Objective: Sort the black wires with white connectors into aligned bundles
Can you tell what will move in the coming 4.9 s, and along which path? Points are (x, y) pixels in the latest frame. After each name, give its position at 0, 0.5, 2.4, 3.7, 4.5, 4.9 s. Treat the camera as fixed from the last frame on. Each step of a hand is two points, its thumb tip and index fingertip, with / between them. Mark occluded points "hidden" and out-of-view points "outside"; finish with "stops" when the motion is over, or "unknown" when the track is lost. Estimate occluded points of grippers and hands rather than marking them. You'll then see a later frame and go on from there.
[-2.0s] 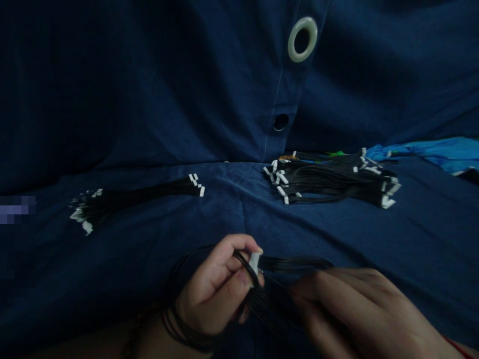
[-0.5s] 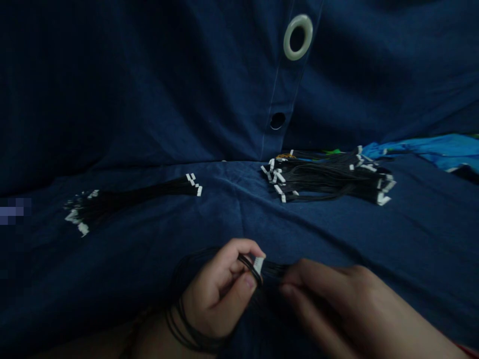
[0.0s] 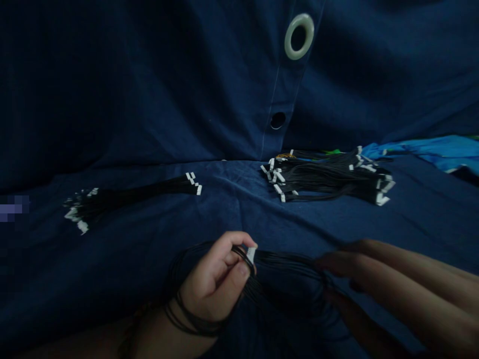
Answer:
looped black wire bundle with white connector: (253, 265) (250, 264) (251, 261) (256, 270) (252, 259) (247, 255)
left hand: (255, 260)/(255, 246) (255, 257)/(253, 245) (254, 254)/(251, 243) (253, 275)/(263, 257) (259, 257)/(253, 244) (251, 247)/(244, 238)

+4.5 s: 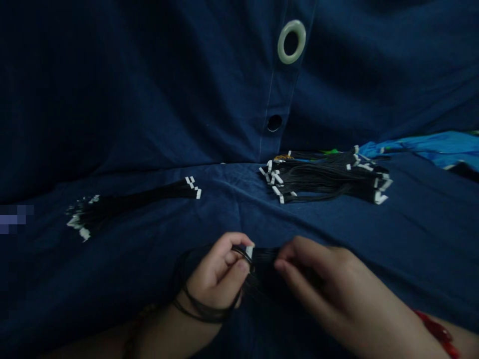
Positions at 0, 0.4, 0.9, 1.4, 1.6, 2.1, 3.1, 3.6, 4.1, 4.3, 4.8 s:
looped black wire bundle with white connector: (251, 262) (247, 258) (248, 262) (248, 260) (249, 263) (250, 261) (249, 261) (249, 270) (246, 259) (248, 265) (249, 272)
left hand: (258, 260)/(252, 247) (250, 250)/(243, 241) (254, 256)/(248, 243) (250, 254)/(247, 242) (249, 258)/(250, 245) (249, 254)/(248, 241) (253, 256)/(246, 242) (251, 259)/(245, 249) (250, 254)/(243, 239) (249, 257)/(245, 244) (249, 267)/(250, 251)
right hand: (284, 264)/(280, 272) (321, 327)/(305, 342) (266, 301)/(261, 319) (259, 294)/(253, 306) (263, 316)/(250, 335) (257, 309)/(252, 316) (293, 295)/(290, 291) unknown

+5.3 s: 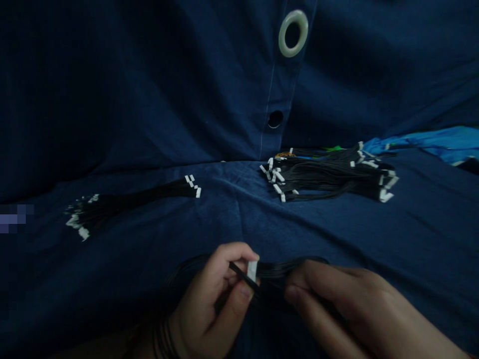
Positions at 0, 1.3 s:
looped black wire bundle with white connector: (254, 278) (247, 264)
left hand: (249, 280)/(261, 258) (249, 255)/(246, 241)
right hand: (296, 296)/(302, 331) (290, 310)/(276, 323)

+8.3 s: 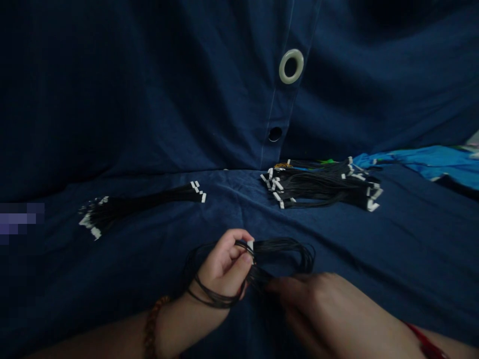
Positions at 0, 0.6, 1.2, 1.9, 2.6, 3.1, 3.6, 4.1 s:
left hand: (256, 250)/(251, 242) (255, 250)/(249, 240) (255, 247)/(248, 239) (259, 249)/(249, 239) (253, 246)/(245, 237) (254, 249)/(248, 238) (252, 244)/(245, 235) (250, 243)/(241, 234)
right hand: (290, 304)/(280, 316) (273, 283)/(261, 303) (271, 294)/(261, 309) (270, 297)/(258, 307) (271, 292)/(265, 304) (268, 313)/(253, 317) (274, 299)/(254, 305) (266, 289)/(257, 288)

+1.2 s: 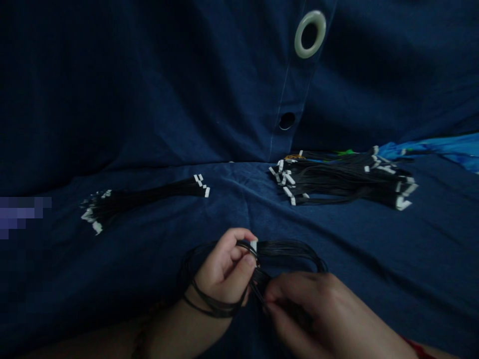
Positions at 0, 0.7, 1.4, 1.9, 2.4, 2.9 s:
left hand: (262, 252)/(254, 240) (267, 255)/(256, 242) (260, 251)/(251, 239) (261, 255)/(254, 241) (259, 249)/(251, 237) (257, 247)/(246, 235)
right hand: (280, 307)/(268, 324) (280, 313)/(265, 325) (281, 306)/(274, 320) (278, 332)/(259, 336) (285, 315)/(261, 321) (275, 303)/(265, 303)

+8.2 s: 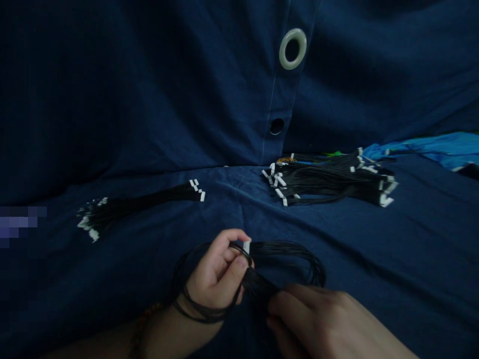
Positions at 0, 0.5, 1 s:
right hand: (284, 319)/(272, 327) (311, 278)/(281, 278) unknown

